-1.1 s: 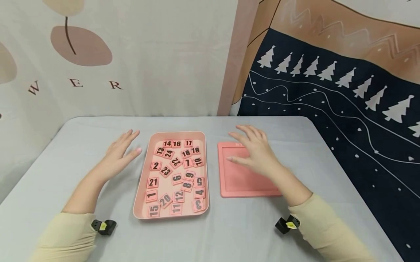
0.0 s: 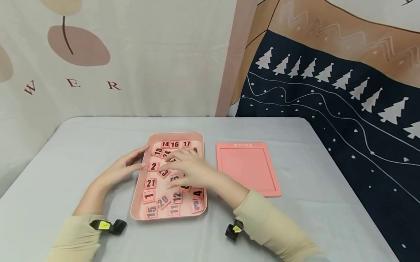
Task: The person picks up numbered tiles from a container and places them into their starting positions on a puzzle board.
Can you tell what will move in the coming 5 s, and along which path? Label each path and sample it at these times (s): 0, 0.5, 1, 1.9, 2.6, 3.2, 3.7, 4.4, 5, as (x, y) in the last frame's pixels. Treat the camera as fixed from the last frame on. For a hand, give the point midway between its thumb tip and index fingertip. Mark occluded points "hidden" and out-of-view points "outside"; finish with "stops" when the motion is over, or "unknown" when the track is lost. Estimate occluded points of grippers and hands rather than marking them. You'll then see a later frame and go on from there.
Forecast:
pink number 1 tile: (149, 196) (149, 196) (149, 196) (153, 195) (161, 181) (196, 158) (219, 151) (228, 152) (226, 152)
right hand: (156, 179) (145, 194) (145, 198) (151, 199) (159, 187) (192, 165) (216, 156) (224, 156) (221, 157)

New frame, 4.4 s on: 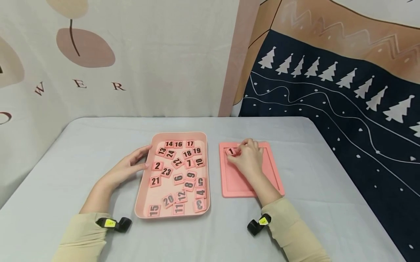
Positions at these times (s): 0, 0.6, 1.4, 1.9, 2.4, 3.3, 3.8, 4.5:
pink number 2 tile: (157, 165) (157, 165) (157, 165) (157, 165) (157, 165) (159, 166) (161, 166) (176, 158)
right hand: (227, 156) (224, 156) (202, 153) (162, 163) (154, 166) (156, 168) (159, 169) (173, 161)

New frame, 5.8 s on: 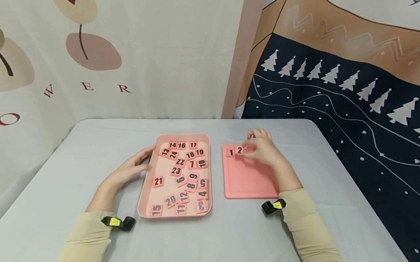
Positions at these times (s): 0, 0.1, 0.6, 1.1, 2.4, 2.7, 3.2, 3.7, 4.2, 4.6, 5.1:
pink number 3 tile: (201, 206) (201, 206) (201, 206) (201, 206) (201, 206) (201, 206) (201, 206) (197, 208) (190, 197) (205, 171) (235, 154)
right hand: (237, 151) (238, 152) (237, 153) (236, 153) (190, 192) (191, 199) (194, 204) (193, 206) (189, 196) (204, 174) (233, 158)

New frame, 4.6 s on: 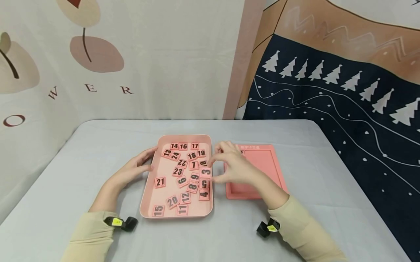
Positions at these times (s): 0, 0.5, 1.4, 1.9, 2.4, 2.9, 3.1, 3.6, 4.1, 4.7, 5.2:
pink number 3 tile: (206, 172) (237, 155) (252, 153) (250, 153) stops
pink number 4 tile: (204, 195) (204, 195) (204, 195) (204, 195) (204, 195) (204, 195) (204, 195) (204, 195) (204, 195) (203, 196) (204, 185)
right hand: (205, 174) (234, 159) (249, 158) (246, 158) (246, 156) (222, 163) (210, 174) (197, 195) (199, 199) (199, 201) (199, 189)

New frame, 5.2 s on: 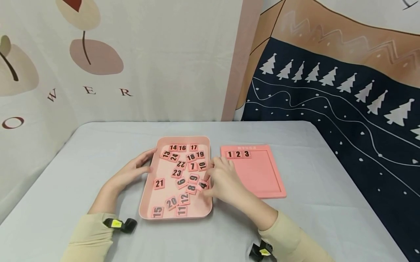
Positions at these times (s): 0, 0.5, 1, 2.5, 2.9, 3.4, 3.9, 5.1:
pink number 4 tile: (203, 186) (222, 164) (247, 149) (255, 153) (254, 154) (254, 154) hidden (254, 153)
right hand: (198, 190) (218, 167) (241, 151) (251, 156) (252, 156) (252, 156) (236, 151) (195, 186)

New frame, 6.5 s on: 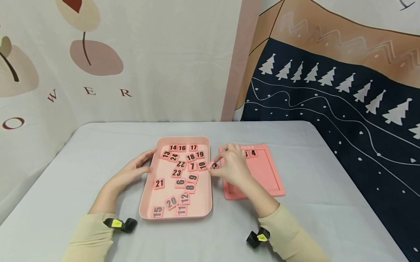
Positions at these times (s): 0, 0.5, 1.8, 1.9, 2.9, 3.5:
pink number 5 tile: (215, 166) (239, 159) (263, 152) stops
right hand: (206, 168) (232, 160) (258, 153) (258, 154) (258, 150) (259, 156)

